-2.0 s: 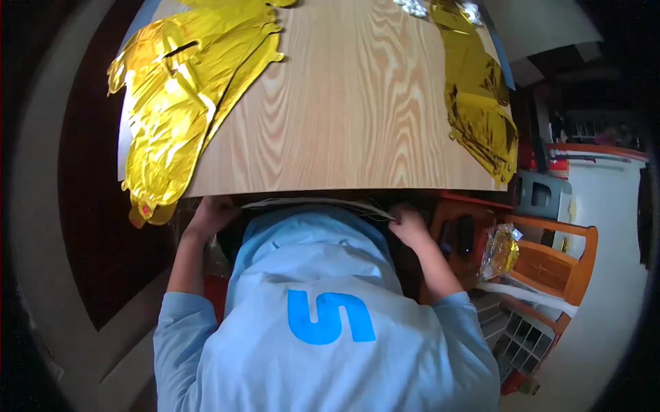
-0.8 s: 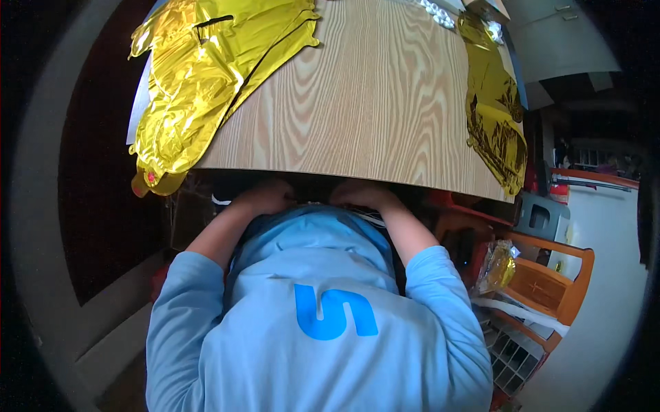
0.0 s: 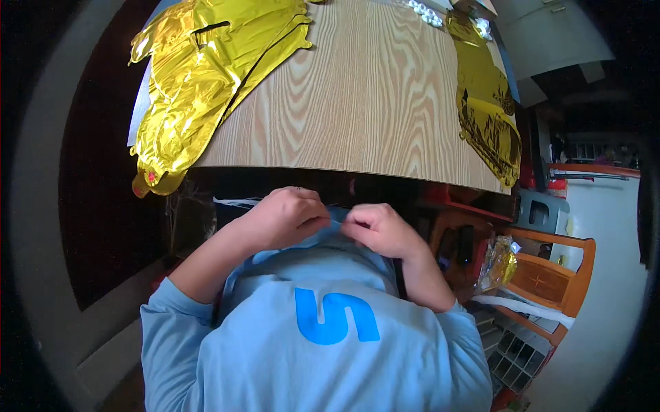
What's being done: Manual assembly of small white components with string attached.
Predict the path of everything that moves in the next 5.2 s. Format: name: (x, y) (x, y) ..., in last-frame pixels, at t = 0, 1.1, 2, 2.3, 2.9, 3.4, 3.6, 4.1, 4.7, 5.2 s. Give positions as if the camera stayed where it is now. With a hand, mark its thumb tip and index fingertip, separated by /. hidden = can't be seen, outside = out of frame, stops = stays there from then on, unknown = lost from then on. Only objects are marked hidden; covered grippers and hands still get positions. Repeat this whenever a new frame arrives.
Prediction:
white ribbon: hidden (311, 211) (343, 225) (357, 233) (362, 241) (362, 219) (329, 147) (316, 155) (320, 147) (364, 207)
left hand: (324, 225)/(324, 219) (288, 224)/(292, 213) (323, 236)/(341, 233) (326, 226)/(348, 223) (333, 248)/(358, 247) (339, 227)/(361, 227) (320, 175)/(337, 163) (320, 174)/(324, 166) (319, 167)/(327, 152) (348, 213)/(365, 207)
right hand: (345, 227)/(346, 226) (329, 215)/(326, 215) (347, 228)/(350, 218) (355, 206)/(360, 200) (371, 180)/(378, 185) (367, 214)/(371, 210) (341, 246)/(346, 238) (341, 214)/(350, 211) (339, 221)/(346, 217) (367, 180)/(375, 177)

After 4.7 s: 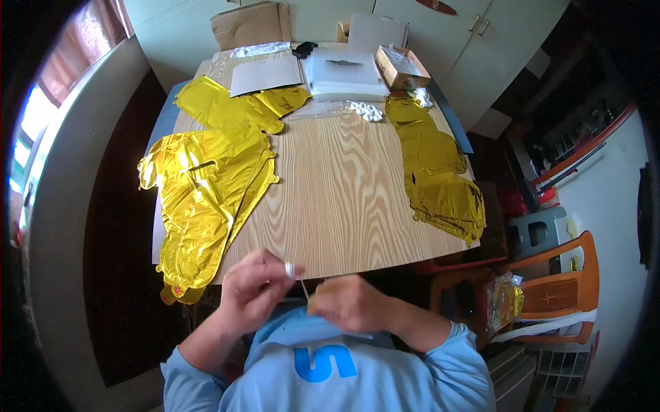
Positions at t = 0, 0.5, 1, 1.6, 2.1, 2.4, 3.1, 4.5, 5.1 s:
white ribbon: (291, 271) (325, 304) (321, 288) (322, 275) (308, 254) (312, 252) (326, 273) (355, 185) hidden
left hand: (292, 284)/(295, 275) (317, 310)/(326, 305) (314, 299)/(318, 297) (315, 286)/(324, 279) (305, 264)/(314, 257) (308, 260)/(318, 254) (327, 281)/(329, 281) (298, 252)/(314, 235) (278, 308)/(283, 300)
right hand: (312, 316)/(317, 312) (323, 288)/(329, 284) (325, 296)/(327, 295) (323, 267)/(326, 267) (319, 284)/(323, 281) (316, 270)/(327, 269) (343, 260)/(344, 258) (358, 182)/(359, 178) (382, 144)/(386, 136)

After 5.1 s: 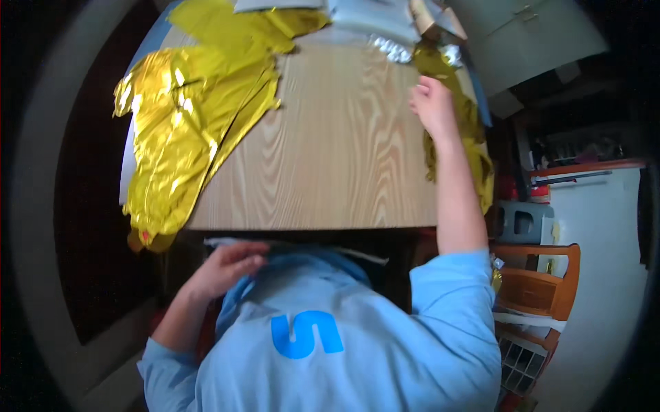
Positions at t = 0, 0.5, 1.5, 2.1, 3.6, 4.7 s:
white ribbon: hidden hidden hidden (341, 248) (329, 287) (309, 254)
left hand: (260, 260)/(265, 249) (282, 246)/(282, 236) (288, 247)/(284, 246) (319, 249)/(316, 241) (308, 289)/(325, 289) (305, 272)/(317, 268)
right hand: (404, 89)/(409, 82) (374, 226)/(373, 223) (336, 245)/(336, 243) (364, 249)/(365, 245) (325, 275)/(330, 272) (326, 263)/(333, 258)

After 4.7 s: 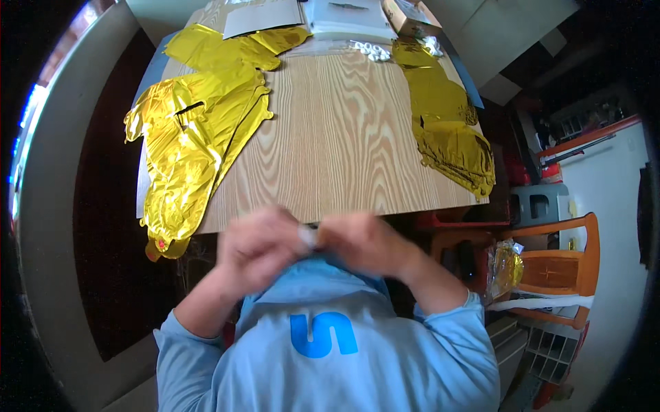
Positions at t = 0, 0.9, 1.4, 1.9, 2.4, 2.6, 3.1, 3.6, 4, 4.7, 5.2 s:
white ribbon: (307, 238) (313, 226) (302, 214) (302, 210) (307, 214) (332, 254) (309, 224) (329, 251) (330, 246) (322, 237) (323, 236)
left hand: (305, 256)/(314, 249) (301, 241)/(309, 233) (297, 237)/(306, 227) (304, 237)/(311, 228) (310, 237)/(317, 228) (316, 257)/(325, 251) (304, 241)/(311, 235) (317, 259)/(323, 254) (312, 249)/(320, 245) (311, 243)/(320, 237) (313, 248)/(323, 244)
right hand: (325, 247)/(332, 243) (322, 275)/(326, 272) (322, 270)/(327, 265) (322, 259)/(325, 256) (326, 252)/(328, 250) (327, 241)/(329, 242) (321, 253)/(326, 251) (322, 235)/(330, 234) (325, 232)/(338, 231) (321, 226)/(330, 223) (321, 241)/(337, 239)

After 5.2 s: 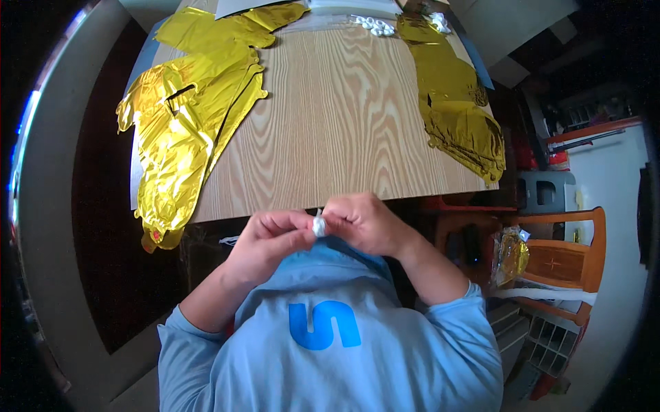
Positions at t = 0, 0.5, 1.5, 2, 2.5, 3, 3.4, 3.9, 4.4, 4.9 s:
white ribbon: (320, 226) (329, 249) (369, 36) (367, 35) stops
white ribbon: hidden hidden hidden hidden hidden hidden (293, 259) (326, 278) (291, 237) (328, 263)
left hand: (310, 237)/(321, 233) (313, 252)/(323, 254) (277, 222)/(292, 211) (272, 237)/(274, 227) (295, 236)/(293, 225) (325, 251)/(327, 245) (282, 277)/(286, 274) (310, 288)/(317, 284) (289, 264)/(294, 256) (313, 272)/(322, 264)
right hand: (319, 229)/(336, 226) (340, 259)/(331, 244) (374, 33)/(373, 34) (354, 242)/(356, 236) (346, 234)/(348, 231) (338, 248)/(333, 231) (309, 267)/(309, 266) (323, 265)/(329, 261) (317, 283)/(322, 279) (324, 244)/(331, 240)

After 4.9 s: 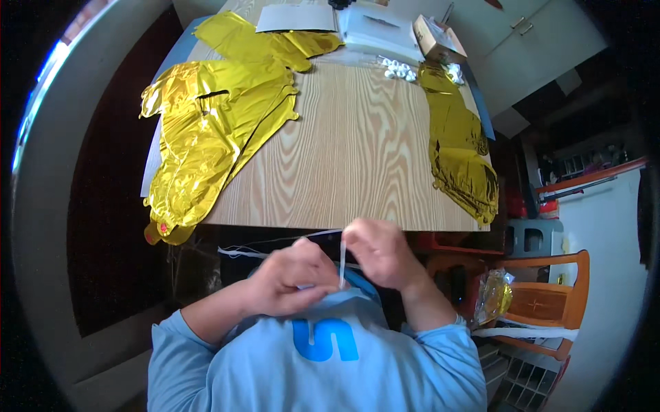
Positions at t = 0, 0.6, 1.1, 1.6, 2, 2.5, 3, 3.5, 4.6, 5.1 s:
white ribbon: (341, 278) (336, 252) (349, 261) (327, 214) (332, 253) (333, 235) (323, 217) (325, 230) (324, 213) (322, 212)
left hand: (326, 285)/(336, 278) (325, 260)/(332, 251) (329, 259)/(337, 255) (320, 223)/(325, 220) (326, 260)/(333, 256) (319, 248)/(328, 240) (317, 229)/(325, 224) (324, 242)/(330, 236) (324, 228)/(329, 225) (317, 217)/(323, 218)
right hand: (341, 260)/(346, 258) (335, 259)/(345, 261) (343, 245)/(347, 248) (329, 278)/(338, 272) (337, 228)/(341, 234) (334, 254)/(338, 251) (333, 262)/(336, 261) (333, 256)/(337, 254) (337, 235)/(340, 238) (329, 248)/(338, 248)

